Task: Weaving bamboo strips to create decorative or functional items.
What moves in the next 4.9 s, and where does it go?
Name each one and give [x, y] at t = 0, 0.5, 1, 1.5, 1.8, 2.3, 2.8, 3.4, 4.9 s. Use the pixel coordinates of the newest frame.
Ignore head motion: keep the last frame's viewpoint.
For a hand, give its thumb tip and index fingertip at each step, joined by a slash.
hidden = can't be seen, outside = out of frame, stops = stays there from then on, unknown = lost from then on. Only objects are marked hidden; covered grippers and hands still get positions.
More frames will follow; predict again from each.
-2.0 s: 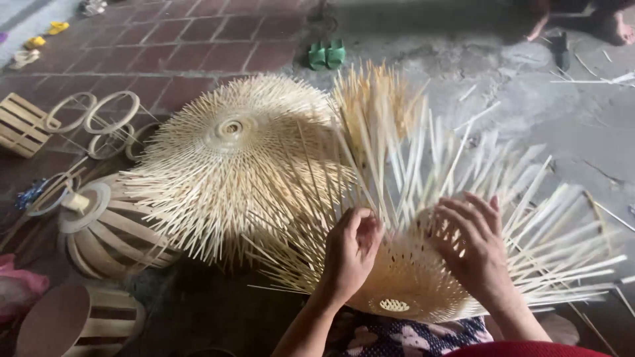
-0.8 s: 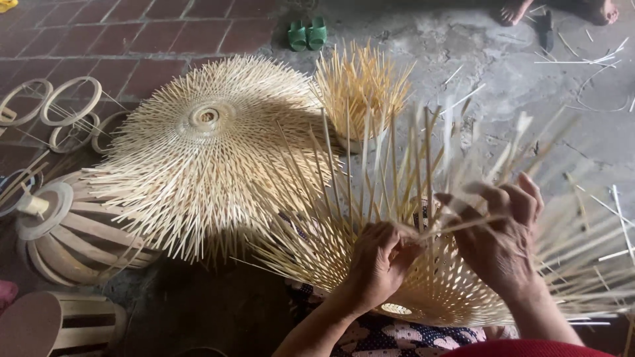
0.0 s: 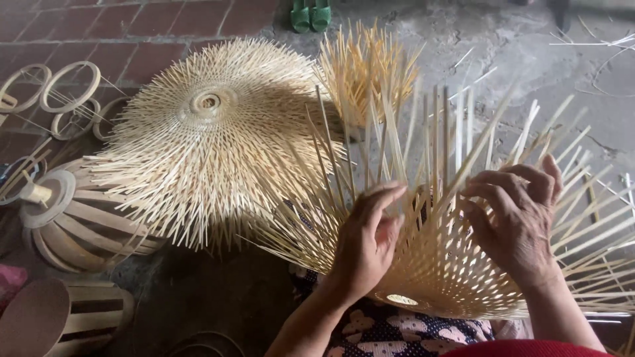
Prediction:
partly woven bamboo basket: [432, 252] [432, 253] [431, 253] [432, 253] [435, 252] [434, 252] [443, 253] [446, 257] [439, 258]
left hand: [410, 223]/[404, 195] [410, 213]/[411, 176] [421, 231]/[418, 214] [414, 223]/[415, 212] [415, 226]/[415, 189] [425, 228]/[421, 219] [428, 235]/[423, 230] [430, 234]/[427, 219] [436, 234]/[436, 232]
right hand: [462, 198]/[465, 192] [454, 206]/[463, 197] [449, 205]/[458, 192] [448, 204]/[456, 193] [446, 207]/[455, 195] [449, 207]/[454, 194] [470, 201]/[478, 195] [466, 211]/[475, 201] [443, 211]/[447, 205]

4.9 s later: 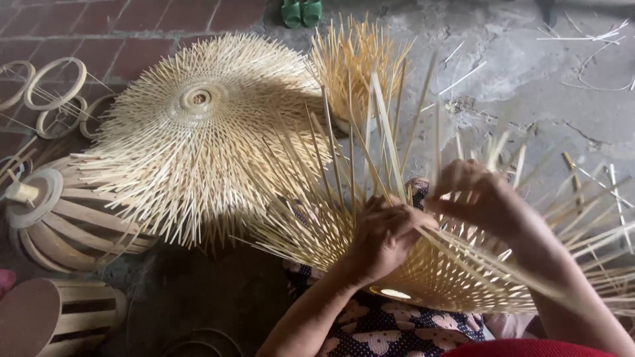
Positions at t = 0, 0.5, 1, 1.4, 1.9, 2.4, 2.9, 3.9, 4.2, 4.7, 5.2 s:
left hand: [430, 229]/[430, 227] [426, 220]/[429, 212] [431, 228]/[424, 217] [430, 251]/[421, 231] [429, 257]/[427, 231] [436, 256]/[438, 238] [431, 227]/[413, 214] [417, 233]/[404, 217] [422, 227]/[410, 221] [426, 232]/[427, 233] [428, 224]/[424, 226]
right hand: [437, 206]/[440, 200] [448, 219]/[452, 217] [446, 203]/[448, 203] [465, 197]/[459, 193] [460, 202]/[471, 207] [450, 208]/[449, 195] [441, 209]/[440, 198] [441, 208]/[439, 199] [439, 207]/[437, 194] [434, 204]/[430, 192] [439, 210]/[439, 200]

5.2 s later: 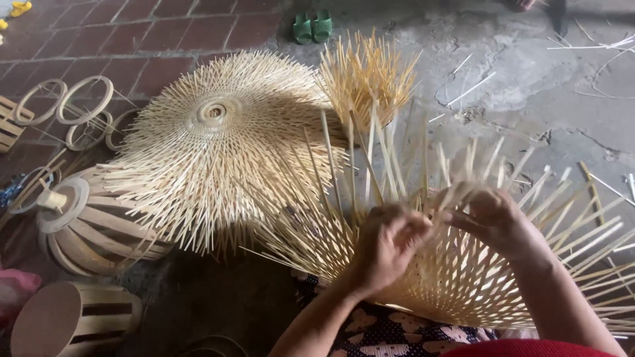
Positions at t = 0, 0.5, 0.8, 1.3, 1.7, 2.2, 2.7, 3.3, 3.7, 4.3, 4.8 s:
partly woven bamboo basket: [440, 268] [439, 265] [440, 267] [441, 267] [440, 266] [442, 268] [443, 267] [442, 267] [440, 266] [424, 259] [416, 257]
left hand: [431, 231]/[427, 233] [420, 234]/[424, 232] [424, 234]/[427, 239] [425, 224]/[419, 222] [424, 229]/[416, 234] [423, 216]/[417, 222] [423, 218]/[416, 217] [420, 243]/[419, 246] [418, 243]/[416, 241] [409, 233]/[406, 229] [410, 237]/[407, 233]
right hand: [444, 218]/[443, 208] [440, 206]/[450, 180] [436, 202]/[452, 174] [440, 224]/[438, 212] [442, 207]/[444, 189] [441, 213]/[440, 198] [439, 210]/[439, 203] [432, 205]/[441, 181] [441, 204]/[448, 191] [444, 289]/[445, 236] [437, 301]/[441, 242]

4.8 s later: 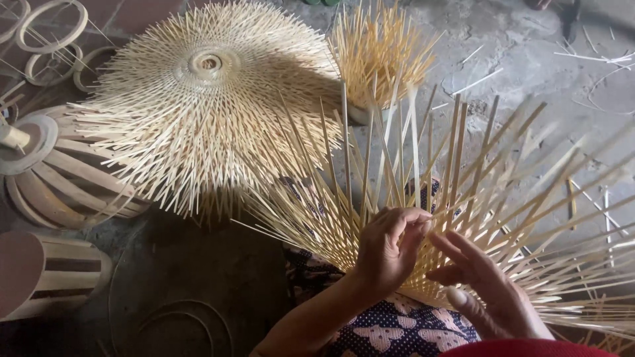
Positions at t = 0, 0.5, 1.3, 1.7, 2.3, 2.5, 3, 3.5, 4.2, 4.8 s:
partly woven bamboo basket: [429, 248] [445, 255] [440, 252] [437, 247] [439, 247] [445, 254] [450, 256] [447, 253] [445, 251] [450, 255]
left hand: [425, 226]/[423, 223] [436, 237]/[435, 238] [410, 190]/[416, 165] [417, 188]/[425, 162] [421, 206]/[414, 201] [429, 214]/[424, 204] [423, 215]/[428, 196] [425, 248]/[418, 222] [415, 206]/[414, 179] [416, 220]/[413, 216]
right hand: [448, 294]/[455, 235] [446, 208]/[455, 198] [455, 202]/[458, 197] [457, 201]/[458, 195] [459, 195]/[462, 193] [461, 199]/[464, 193] [457, 192]/[458, 186] [455, 192]/[454, 186] [457, 198]/[454, 193] [457, 199]/[454, 189]

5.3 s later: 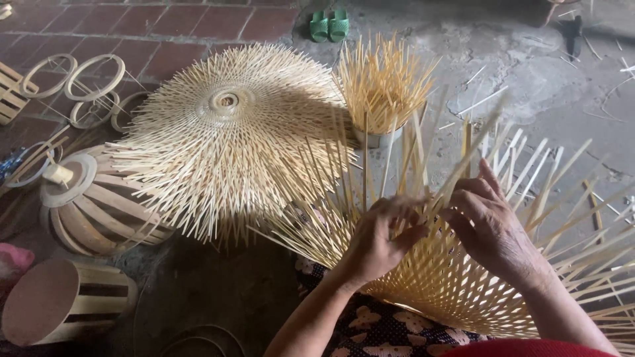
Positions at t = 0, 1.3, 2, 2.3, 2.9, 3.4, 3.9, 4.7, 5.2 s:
partly woven bamboo basket: [449, 270] [448, 272] [438, 258] [462, 273] [483, 281] [485, 282] [486, 280] [496, 285] [495, 287]
left hand: [425, 228]/[423, 209] [434, 235]/[427, 230] [432, 237]/[430, 235] [454, 242]/[449, 231] [479, 254]/[477, 257] [488, 259]/[486, 259] [482, 250]/[471, 246] [492, 260]/[475, 268] [499, 267]/[493, 266]
right hand: [445, 213]/[446, 210] [453, 232]/[457, 231] [461, 263]/[465, 250] [501, 253]/[508, 245] [496, 226]/[500, 211] [493, 230]/[497, 224] [508, 239]/[518, 229] [526, 208]/[558, 169] [522, 223]/[529, 212]

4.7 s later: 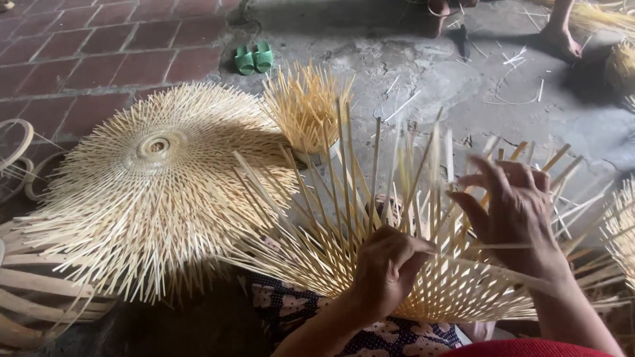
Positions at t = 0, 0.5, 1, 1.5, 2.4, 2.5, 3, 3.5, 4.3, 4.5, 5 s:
partly woven bamboo basket: [442, 273] [443, 275] [446, 280] [441, 277] [457, 273] [459, 274] [446, 273] [435, 274] [443, 280] [444, 279] [446, 285]
left hand: [433, 251]/[420, 262] [441, 256]/[435, 256] [443, 258]/[441, 257] [425, 239]/[419, 238] [441, 253]/[429, 257] [441, 255]/[433, 256] [409, 232]/[393, 202] [405, 246]/[401, 222] [425, 254]/[418, 227] [431, 253]/[424, 246] [430, 256]/[427, 253]
right hand: [450, 198]/[466, 160] [452, 211]/[456, 200] [441, 218]/[446, 209] [444, 227]/[448, 218] [453, 193]/[450, 200] [452, 195]/[450, 202] [456, 197]/[455, 204] [456, 199]/[458, 205] [448, 204]/[459, 164] [453, 208]/[453, 196] [455, 222]/[454, 213]

